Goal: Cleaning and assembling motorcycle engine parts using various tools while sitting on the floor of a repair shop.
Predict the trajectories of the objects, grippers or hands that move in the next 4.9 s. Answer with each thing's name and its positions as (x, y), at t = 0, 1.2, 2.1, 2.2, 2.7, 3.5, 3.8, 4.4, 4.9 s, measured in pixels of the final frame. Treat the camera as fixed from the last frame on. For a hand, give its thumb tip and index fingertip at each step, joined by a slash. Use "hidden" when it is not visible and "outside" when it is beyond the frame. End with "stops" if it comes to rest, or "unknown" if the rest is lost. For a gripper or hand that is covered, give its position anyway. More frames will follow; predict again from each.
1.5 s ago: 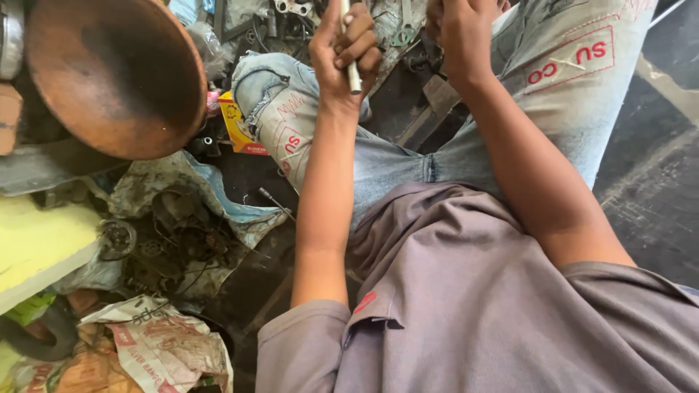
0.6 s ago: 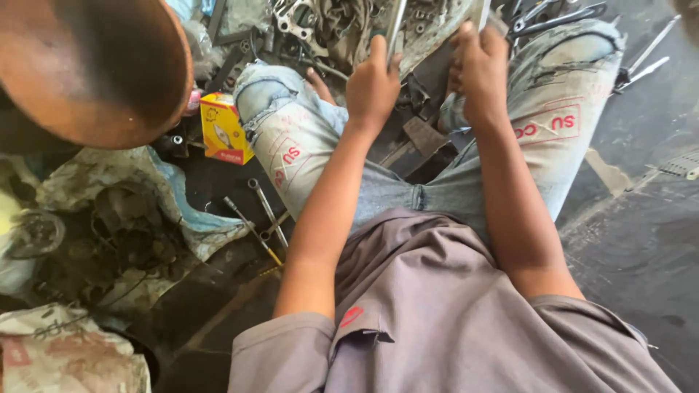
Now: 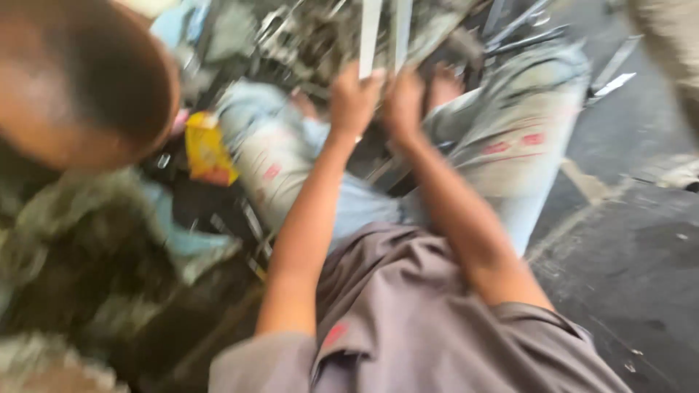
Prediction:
long steel socket handle bar: (369, 38) (353, 58) (358, 61) (360, 61) (370, 51) (351, 49) (329, 32) (345, 34) (353, 32)
long silver ring spanner: (401, 33) hidden hidden hidden hidden hidden hidden hidden (376, 45)
left hand: (380, 68)/(368, 69) (378, 68)/(359, 81) (373, 61)/(365, 72) (371, 66)/(367, 77) (362, 53)/(369, 66) (330, 23)/(346, 52) (314, 18)/(331, 46) (330, 32)/(344, 54) (334, 33)/(344, 62)
right hand: (408, 75)/(413, 70) (450, 35)/(450, 17) (406, 51)/(410, 51) (397, 66)/(404, 65) (464, 13)/(470, 8) (393, 46)/(393, 45) (371, 90)/(376, 91) (443, 19)/(453, 30) (373, 86)/(377, 85)

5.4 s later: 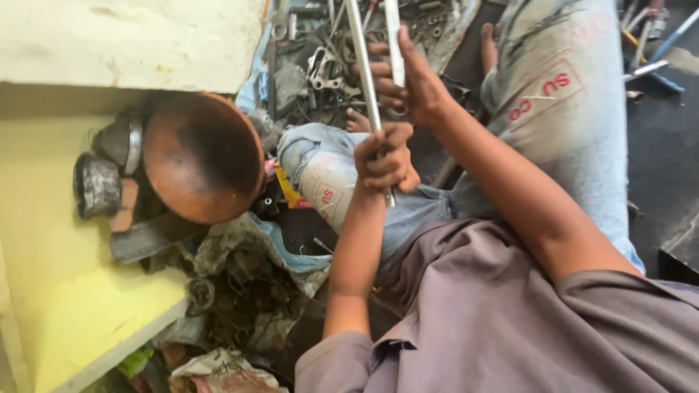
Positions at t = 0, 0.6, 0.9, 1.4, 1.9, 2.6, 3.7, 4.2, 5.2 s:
long steel socket handle bar: (368, 93) (415, 89) (397, 123) (413, 117) (381, 128) (368, 132) (364, 123) (379, 126) (375, 122)
long silver ring spanner: (394, 44) (416, 22) (398, 62) (383, 46) (451, 47) (416, 40) (395, 74) (421, 59) (447, 46)
left hand: (373, 126)/(378, 142) (423, 119)/(427, 103) (345, 68)/(359, 51) (408, 71)/(395, 75) (353, 79)/(361, 80) (300, 86)/(342, 106) (302, 78)/(338, 100) (310, 69)/(344, 93) (302, 68)/(338, 92)
right hand: (409, 27)/(378, 52) (401, 50)/(402, 20) (374, 81)/(372, 62) (401, 92)/(403, 91) (446, 63)/(448, 67) (407, 79)/(413, 88) (430, 109)/(435, 99) (422, 102)/(425, 81) (427, 104)/(429, 99)

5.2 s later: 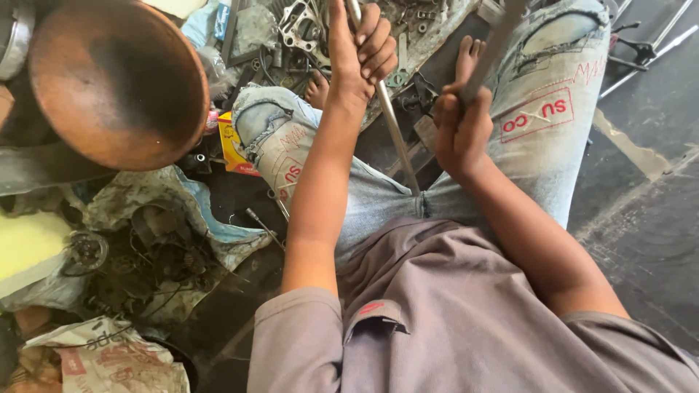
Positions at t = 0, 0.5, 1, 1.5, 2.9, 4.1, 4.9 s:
long steel socket handle bar: (381, 93) (386, 90) (386, 90) (389, 84) (381, 85) (365, 100) hidden
long silver ring spanner: (494, 49) (435, 42) (593, 105) (430, 45) (510, 72) (453, 77) hidden
left hand: outside/(357, 43) outside/(360, 43) outside/(362, 43) outside/(364, 35) outside/(370, 39) (338, 30)/(355, 46) outside
right hand: (449, 96)/(451, 92) (442, 91)/(456, 86) (489, 99)/(493, 92) (433, 99)/(445, 96) (485, 88)/(480, 100) (446, 98)/(449, 109) unknown

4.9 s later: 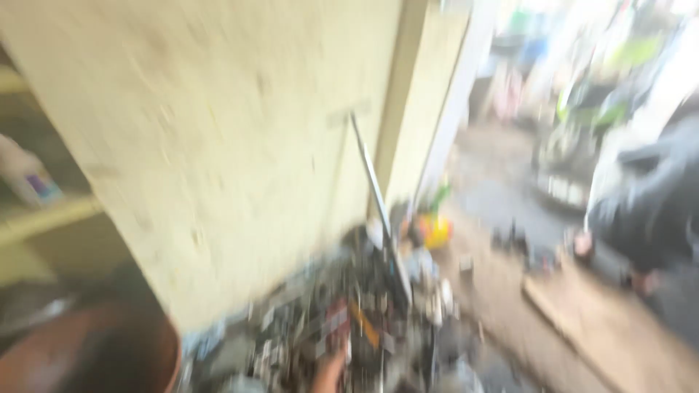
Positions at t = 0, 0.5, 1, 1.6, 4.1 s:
long silver ring spanner: hidden hidden hidden (410, 365) outside
thick silver fork tube: hidden (284, 302) hidden hidden outside

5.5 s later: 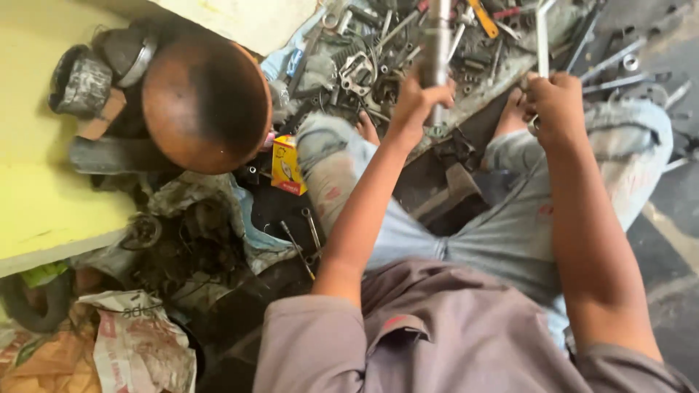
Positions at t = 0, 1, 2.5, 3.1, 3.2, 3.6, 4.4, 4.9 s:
long silver ring spanner: (543, 60) (536, 64) (586, 71) (524, 68) (564, 66) (554, 58) (583, 59) (596, 52)
thick silver fork tube: (436, 55) (449, 81) (437, 88) (439, 77) (433, 73) (435, 75) (473, 72) (474, 76)
left hand: (458, 98)/(459, 79) (466, 90)/(459, 73) (449, 96)/(444, 82) (450, 86)/(454, 86) (445, 85)/(452, 85) (443, 90)/(456, 88) (476, 113)/(487, 77) (477, 109)/(486, 71)
right hand: (532, 75)/(529, 86) (555, 92)/(537, 92) (569, 73)/(558, 70) (554, 88)/(542, 84) (549, 86)/(540, 79) (535, 83)/(530, 77) (596, 82)/(572, 74) (596, 74)/(591, 44)

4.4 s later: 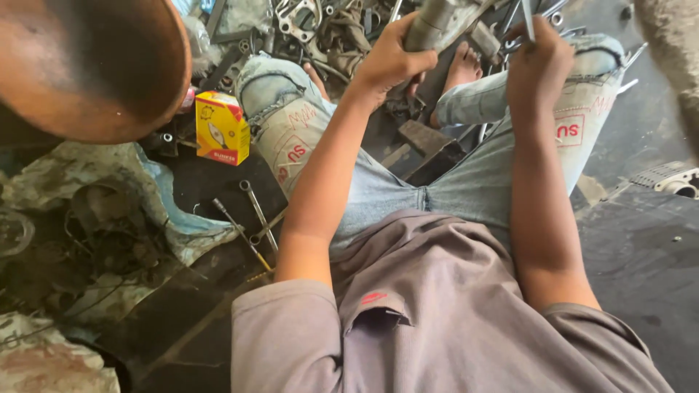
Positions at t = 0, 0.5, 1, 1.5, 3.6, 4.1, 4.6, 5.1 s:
long silver ring spanner: (529, 22) (533, 19) (524, 26) (536, 46) (520, 123) (480, 30) (481, 26) (462, 51)
thick silver fork tube: (437, 22) (437, 27) (418, 28) (398, 33) hidden hidden (375, 34) (371, 33)
left hand: (439, 66)/(449, 30) (439, 63)/(447, 23) (424, 52)/(426, 14) (402, 45)/(389, 25) unknown
right hand: (536, 46)/(520, 35) (531, 41)/(531, 11) (533, 51)/(520, 34) (548, 57)/(530, 51) (509, 97)/(517, 107) (482, 41)/(485, 37) (483, 37)/(484, 34) (455, 54)/(459, 47)

